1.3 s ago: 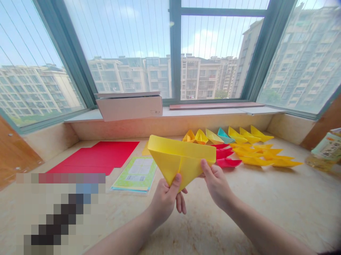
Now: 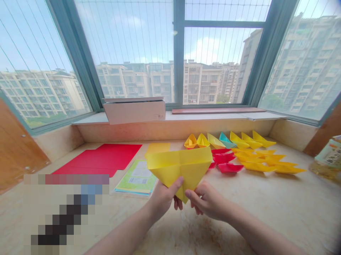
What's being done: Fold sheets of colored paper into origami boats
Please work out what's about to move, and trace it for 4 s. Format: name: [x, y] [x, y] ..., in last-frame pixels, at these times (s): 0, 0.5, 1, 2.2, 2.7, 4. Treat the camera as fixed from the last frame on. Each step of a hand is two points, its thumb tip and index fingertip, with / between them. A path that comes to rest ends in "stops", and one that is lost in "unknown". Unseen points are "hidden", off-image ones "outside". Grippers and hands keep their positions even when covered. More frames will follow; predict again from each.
yellow folded paper: [181, 170] [188, 176] [185, 167] [196, 185] [194, 177] [185, 173]
left hand: [184, 177]/[185, 188] [190, 187]/[191, 194] [186, 178]/[186, 189] [181, 175]/[176, 184] [185, 178]/[184, 184] [189, 182]/[189, 185]
right hand: [186, 189]/[195, 211] [207, 170]/[201, 186] [201, 167]/[197, 168] [201, 167]/[201, 155] [197, 169]/[198, 156] [194, 177]/[194, 173]

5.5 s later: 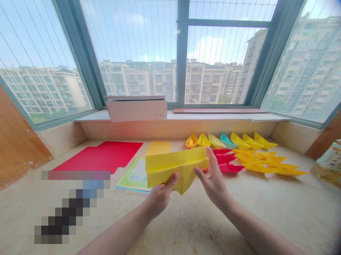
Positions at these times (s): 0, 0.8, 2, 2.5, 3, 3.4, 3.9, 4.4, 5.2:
yellow folded paper: [177, 167] [185, 164] [180, 211] [182, 205] [184, 201] [188, 199] [190, 195] [193, 196] [186, 179]
left hand: [176, 173]/[179, 169] [163, 163]/[171, 167] unknown
right hand: [197, 167]/[206, 148] [207, 165]/[201, 161] [208, 222]/[193, 214] [207, 208]/[197, 205] [203, 198]/[200, 201] [202, 197]/[202, 198] [202, 197]/[202, 189] [213, 185]/[210, 185] [204, 186]/[201, 167]

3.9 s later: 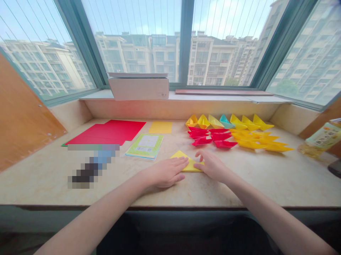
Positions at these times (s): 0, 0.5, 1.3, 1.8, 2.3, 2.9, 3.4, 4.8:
yellow folded paper: [186, 162] [189, 162] [183, 149] [191, 148] [197, 166] [168, 126] [175, 135] [180, 141]
left hand: [185, 178]/[190, 164] [182, 172]/[190, 163] [172, 157]/[178, 148] [158, 145]/[163, 142] [148, 138]/[154, 142] [175, 130]/[176, 125] [174, 137]/[182, 138] [176, 140]/[180, 137]
right hand: [196, 164]/[197, 159] [206, 155]/[204, 155] [198, 154]/[197, 140] [207, 159]/[203, 155] [219, 169]/[216, 165] [183, 146]/[177, 136] [181, 151]/[173, 144] [190, 143]/[187, 139]

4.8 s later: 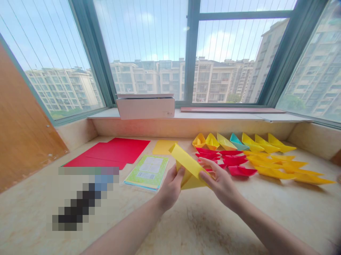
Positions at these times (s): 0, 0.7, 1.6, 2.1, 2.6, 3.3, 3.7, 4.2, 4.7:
yellow folded paper: [189, 169] [197, 174] [189, 159] [188, 163] [192, 173] [195, 174] [197, 177] stops
left hand: [185, 168]/[189, 163] [186, 167]/[182, 159] [185, 162]/[181, 154] [180, 162]/[181, 151] [183, 175]/[183, 154] [186, 183]/[183, 153] [192, 194]/[196, 175] [189, 182]/[196, 162] [186, 180]/[195, 163]
right hand: [201, 172]/[197, 165] [209, 174]/[209, 178] [211, 173]/[203, 163] [200, 180]/[196, 165] [197, 185]/[197, 161] [199, 188]/[201, 161] [201, 186]/[201, 165] [201, 184]/[203, 164] [202, 185]/[203, 161]

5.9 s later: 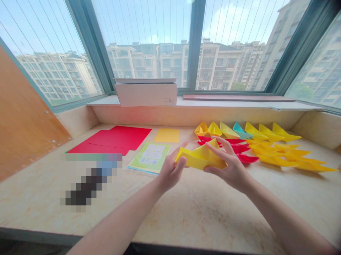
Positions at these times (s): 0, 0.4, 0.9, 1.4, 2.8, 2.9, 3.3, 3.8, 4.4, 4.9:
yellow folded paper: [201, 157] [196, 142] [194, 140] [186, 144] [180, 147] [178, 145] [175, 149] [175, 159] [190, 140] [192, 132]
left hand: [186, 157]/[193, 148] [173, 140]/[180, 145] [168, 139]/[175, 144] [182, 153]/[187, 149] [192, 155]/[195, 157] [189, 153]/[192, 153] [191, 156]/[192, 151] [196, 162]/[199, 157] [199, 158]/[196, 151] [192, 155]/[196, 158]
right hand: [205, 167]/[205, 147] [215, 156]/[217, 133] [219, 151]/[214, 139] [213, 157]/[207, 154] [205, 160]/[199, 161] [206, 159]/[206, 149] [210, 157]/[207, 149] [205, 161]/[202, 155] [208, 154]/[213, 142] [193, 175]/[185, 167]

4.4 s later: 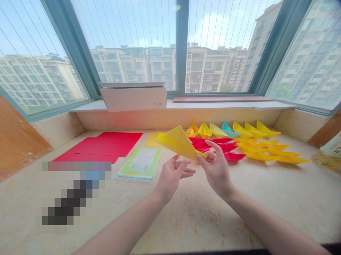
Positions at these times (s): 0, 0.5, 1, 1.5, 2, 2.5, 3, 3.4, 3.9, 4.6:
yellow folded paper: [180, 143] [181, 135] [196, 151] [186, 145] [186, 144] [185, 143] [184, 143] [186, 144] [190, 142] [192, 149]
left hand: [189, 160]/[186, 153] [182, 158]/[186, 161] [183, 162]/[182, 169] [173, 151]/[166, 148] [175, 153]/[168, 154] [173, 150]/[167, 150] [169, 149]/[163, 148] [170, 149]/[165, 149] [171, 150]/[165, 148] [168, 155]/[169, 155]
right hand: [198, 156]/[202, 144] [184, 178]/[175, 171] [226, 134]/[219, 138] [217, 144]/[205, 146] [210, 146]/[208, 142] [213, 148]/[210, 146] [215, 147]/[207, 149] [210, 147]/[202, 148] [216, 142]/[211, 145] [218, 144]/[218, 147]

